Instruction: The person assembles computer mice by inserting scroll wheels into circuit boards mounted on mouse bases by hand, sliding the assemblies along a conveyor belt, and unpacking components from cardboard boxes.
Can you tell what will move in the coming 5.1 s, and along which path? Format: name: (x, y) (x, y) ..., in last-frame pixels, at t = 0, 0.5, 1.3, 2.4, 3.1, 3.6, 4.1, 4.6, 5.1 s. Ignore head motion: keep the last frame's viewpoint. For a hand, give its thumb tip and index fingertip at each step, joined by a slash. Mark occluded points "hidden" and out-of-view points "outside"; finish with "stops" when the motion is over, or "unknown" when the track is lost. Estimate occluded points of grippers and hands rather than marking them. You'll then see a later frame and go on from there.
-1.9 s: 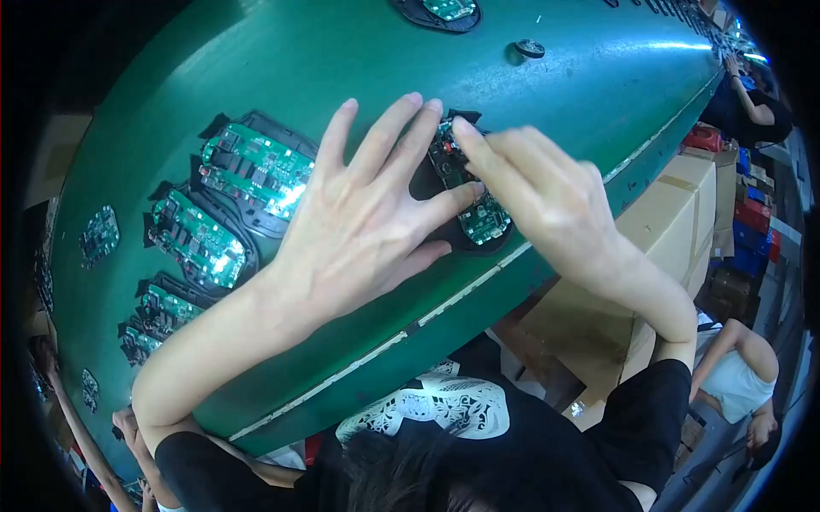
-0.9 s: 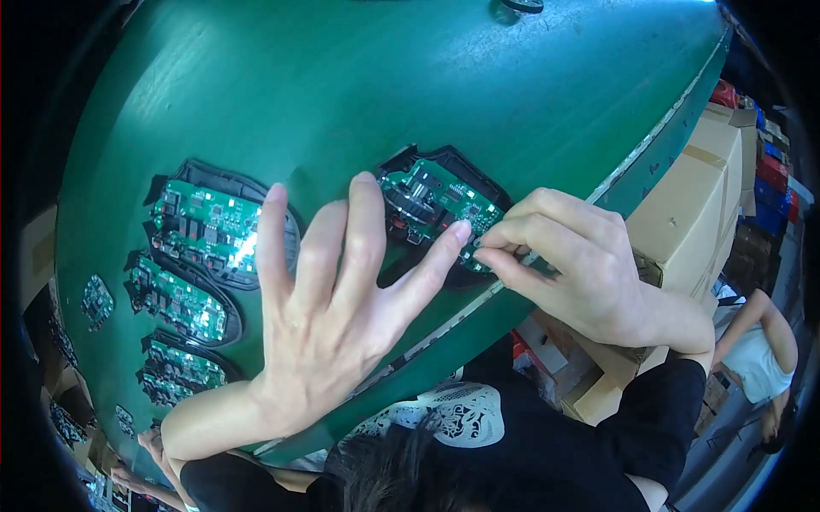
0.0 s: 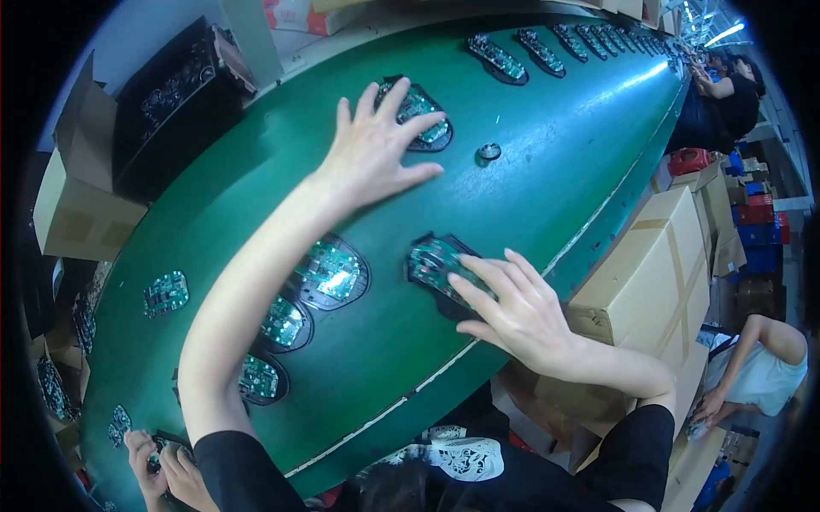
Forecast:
black mouse base with green circuit board: (446, 271) (425, 78) (444, 65) stops
black mouse base with green circuit board: (415, 114) (320, 115) (461, 280) (472, 277) (471, 276) (465, 274) (468, 272) (471, 261) (478, 262)
black scroll wheel: (488, 154) (488, 154) (491, 210) (465, 246) (463, 245) (442, 276) (446, 275) (452, 261) (462, 251)
left hand: (427, 168)/(434, 116) (323, 149)/(324, 106) (433, 332)/(468, 293) (437, 330)/(469, 285) (439, 319)/(468, 282) (418, 330)/(465, 295) (423, 322)/(469, 294) (421, 294)/(473, 274) (394, 294)/(436, 231)
right hand: (465, 331)/(453, 279) (426, 110)/(433, 78) (501, 219)/(480, 191) (476, 258)/(469, 236) (509, 279)/(475, 241) (496, 313)/(504, 300) (495, 312)/(500, 300) (510, 303)/(504, 280) (495, 320)/(498, 278)

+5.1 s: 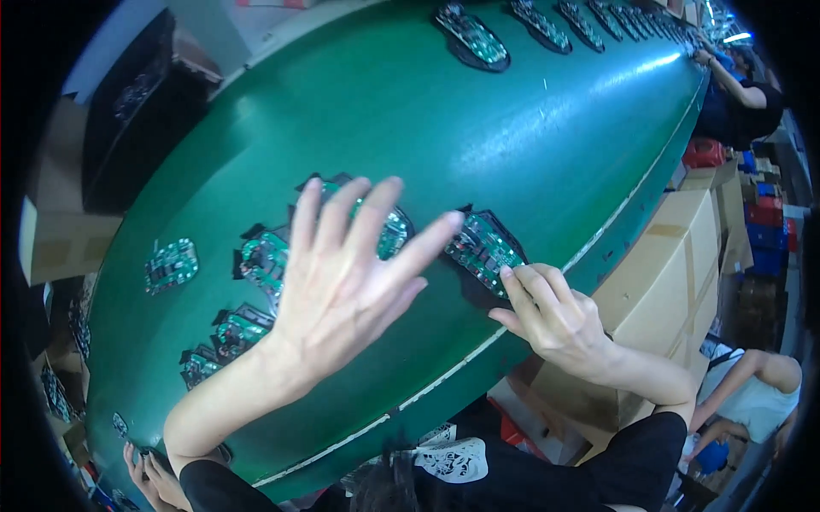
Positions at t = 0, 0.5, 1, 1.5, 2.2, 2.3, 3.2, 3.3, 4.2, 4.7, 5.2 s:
black mouse base with green circuit board: (487, 255) (399, 84) (381, 61) stops
black mouse base with green circuit board: (265, 262) (265, 262) (265, 262) (265, 262) (265, 262) (265, 262) (265, 262) (265, 262) (265, 262) (265, 262) (264, 233)
bare green circuit board: (170, 265) (170, 265) (170, 265) (114, 344) hidden hidden hidden (105, 365) stops
handful of black scroll wheels: hidden hidden hidden hidden (168, 69) (186, 74) hidden hidden (216, 388) (223, 395) (230, 404)
black scroll wheel: hidden hidden hidden hidden hidden hidden hidden hidden (305, 360) (282, 330) (433, 210)
left hand: (394, 284)/(448, 220) (364, 304)/(384, 255) (300, 292)/(284, 208) (116, 364)/(109, 342) (173, 94)/(171, 63) (191, 107)/(195, 65) (119, 97)/(128, 74) (363, 363)/(341, 333) (302, 381)/(295, 352) (271, 409)/(267, 394) (285, 278)/(283, 219)
right hand: (498, 314)/(506, 272) (413, 128)/(421, 95) (400, 279)/(356, 228) (439, 238)/(411, 191) (438, 215)/(425, 160) (450, 212)/(439, 159) (449, 197)/(437, 158) (435, 238)/(422, 191) (376, 352)/(343, 320) (302, 346)/(270, 324) (428, 222)/(422, 194)

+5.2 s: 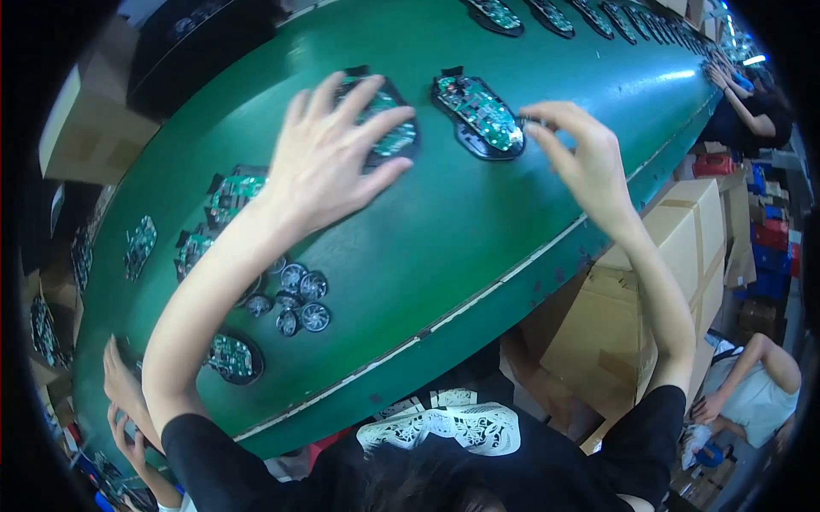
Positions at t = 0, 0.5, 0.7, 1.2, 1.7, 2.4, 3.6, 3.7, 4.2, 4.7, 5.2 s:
black mouse base with green circuit board: (478, 115) (454, 196) (448, 232) (457, 233) (466, 230) (473, 229) (477, 237) (479, 235) (488, 232) (483, 142) (449, 10)
black mouse base with green circuit board: (378, 119) (341, 88) (341, 88) (341, 88) (341, 88) (341, 88) (341, 88) (341, 88) (341, 88) (341, 88) (366, 72)
black scroll wheel: (532, 123) (479, 180) (460, 198) (437, 200) (450, 196) (463, 191) (450, 240) (450, 241) (460, 230) (464, 121) hidden
left hand: (391, 160)/(403, 107) (431, 228)/(461, 165) (414, 284)/(456, 229) (412, 284)/(456, 240) (416, 279)/(459, 238) (428, 273)/(472, 229) (424, 300)/(483, 258) (422, 300)/(481, 258) (427, 292)/(489, 248) (321, 202)/(354, 111) (345, 122)/(350, 43)
right hand: (528, 130)/(523, 111) (491, 194)/(480, 178) (480, 204)/(451, 183) (468, 215)/(415, 183) (472, 216)/(446, 179) (500, 225)/(469, 190) (512, 279)/(516, 262) (519, 281)/(521, 262) (527, 282)/(519, 261) (507, 205)/(508, 163) (413, 190)/(398, 150)

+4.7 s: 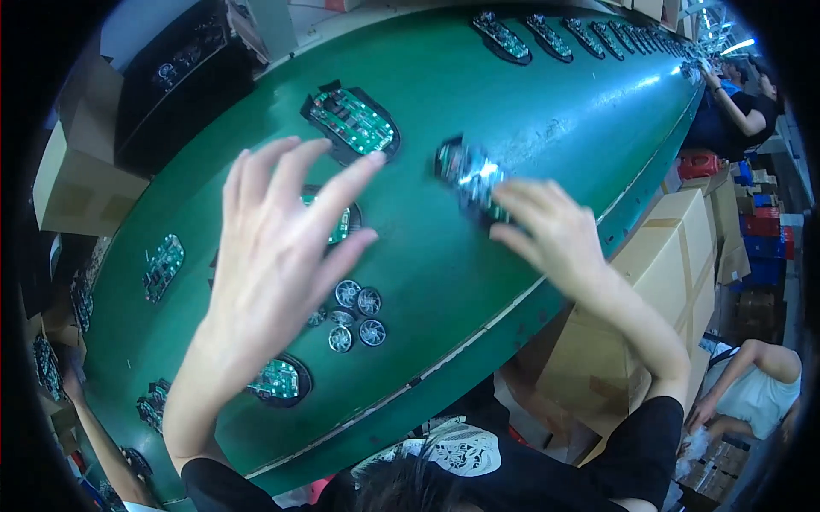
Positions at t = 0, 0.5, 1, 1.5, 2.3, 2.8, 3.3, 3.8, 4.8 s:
black mouse base with green circuit board: (474, 182) (437, 62) stops
black mouse base with green circuit board: (352, 123) (370, 117) (427, 147) (452, 259) (455, 264) (464, 259) (454, 261) (454, 269) (468, 258)
black scroll wheel: (369, 302) (369, 302) (434, 288) (480, 244) (428, 236) (439, 229) (437, 232) (429, 261) (440, 258)
left hand: (337, 235)/(368, 159) (355, 164)/(360, 93) (422, 199)/(418, 129) (421, 327)/(450, 266) (414, 306)/(439, 257) (423, 316)/(451, 262) (427, 308)/(453, 260) (408, 336)/(456, 281) (407, 332)/(466, 281)
right hand: (497, 237)/(497, 199) (415, 226)/(402, 191) (435, 305)/(427, 268) (483, 265)/(471, 228) (454, 244)/(411, 210) (453, 236)/(431, 208) (468, 255)/(437, 214) (492, 312)/(497, 296) (503, 304)/(503, 283)

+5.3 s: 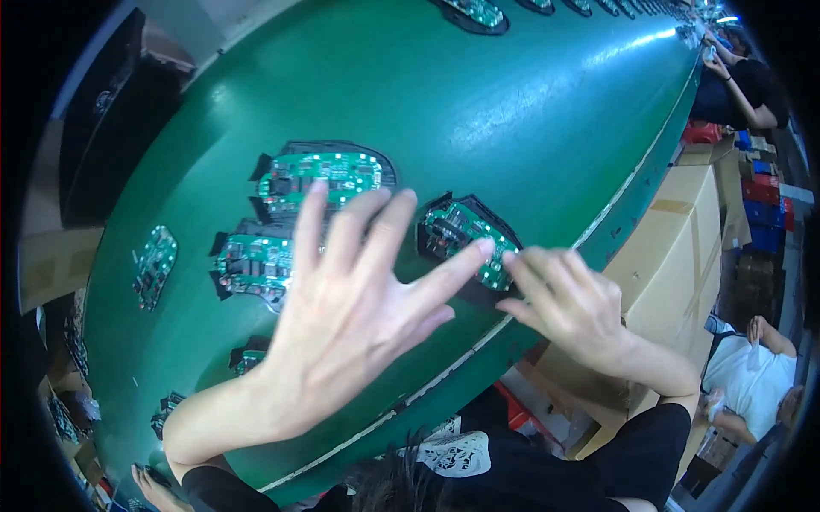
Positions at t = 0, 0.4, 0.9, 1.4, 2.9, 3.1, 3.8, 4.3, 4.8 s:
black mouse base with green circuit board: (470, 246) (402, 53) (346, 88) stops
black mouse base with green circuit board: (323, 179) (323, 179) (323, 179) (323, 179) (368, 260) (368, 301) (382, 286) (383, 289) (372, 303)
black mouse base with green circuit board: (256, 262) (256, 262) (256, 262) (256, 262) (217, 253) (227, 257) stops
black mouse base with green circuit board: (252, 357) (252, 357) (252, 357) (207, 382) (195, 383) stops
handful of black scroll wheels: (367, 276) (398, 279) (391, 272) (340, 327) (253, 363) stops
black scroll wheel: hidden (429, 312) (429, 302) (473, 266) (417, 266) (411, 285) (359, 252) (367, 242) (361, 247)
left hand: (412, 314)/(475, 248) (384, 373)/(421, 332) (401, 353)/(412, 298) (301, 359)/(303, 337) (279, 294)/(275, 259) (304, 325)/(303, 284) (360, 336)/(381, 287) stops
right hand: (508, 303)/(508, 257) (436, 95)/(445, 59) (442, 321)/(429, 282) (478, 284)/(459, 256) (428, 282)/(410, 258) (433, 298)/(390, 276) (384, 266)/(348, 235) (388, 261)/(351, 221) (436, 280)/(369, 233)

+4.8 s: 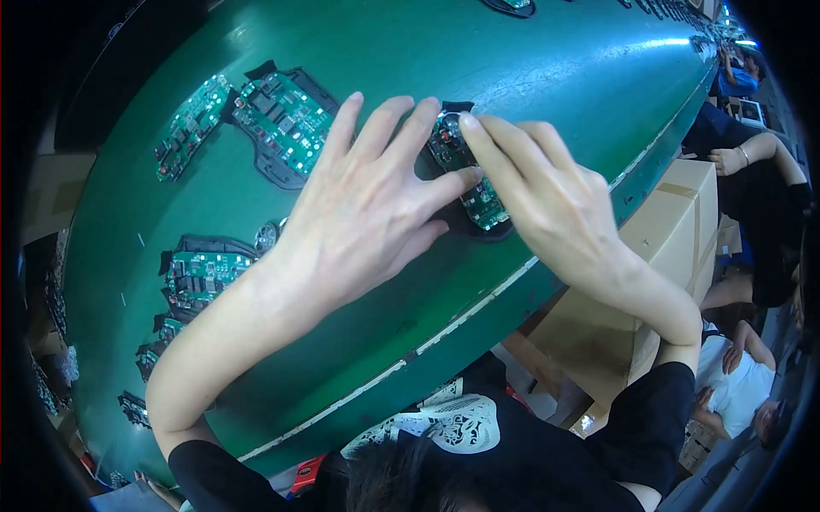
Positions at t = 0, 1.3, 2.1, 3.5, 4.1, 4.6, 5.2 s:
black mouse base with green circuit board: (468, 173) (470, 195) (453, 34) outside hidden hidden hidden
black mouse base with green circuit board: (284, 124) (284, 124) (284, 124) (452, 224) (453, 213) (459, 212) (469, 223)
black scroll wheel: (451, 131) (432, 199) (423, 18) hidden hidden hidden hidden
black scroll wheel: hidden hidden (359, 241) (522, 209) (428, 177) (437, 176) (452, 201)
left hand: (423, 221)/(461, 172) (401, 266)/(467, 215) (293, 232)/(327, 111) (422, 284)/(461, 237) (400, 267)/(444, 220) (408, 275)/(451, 222) (405, 282)/(465, 233)
right hand: (509, 177)/(471, 114) (524, 233)/(520, 208) (473, 94)/(473, 52) (510, 215)/(501, 162) (469, 194)/(446, 136) (477, 200)/(453, 163) (508, 264)/(515, 247)

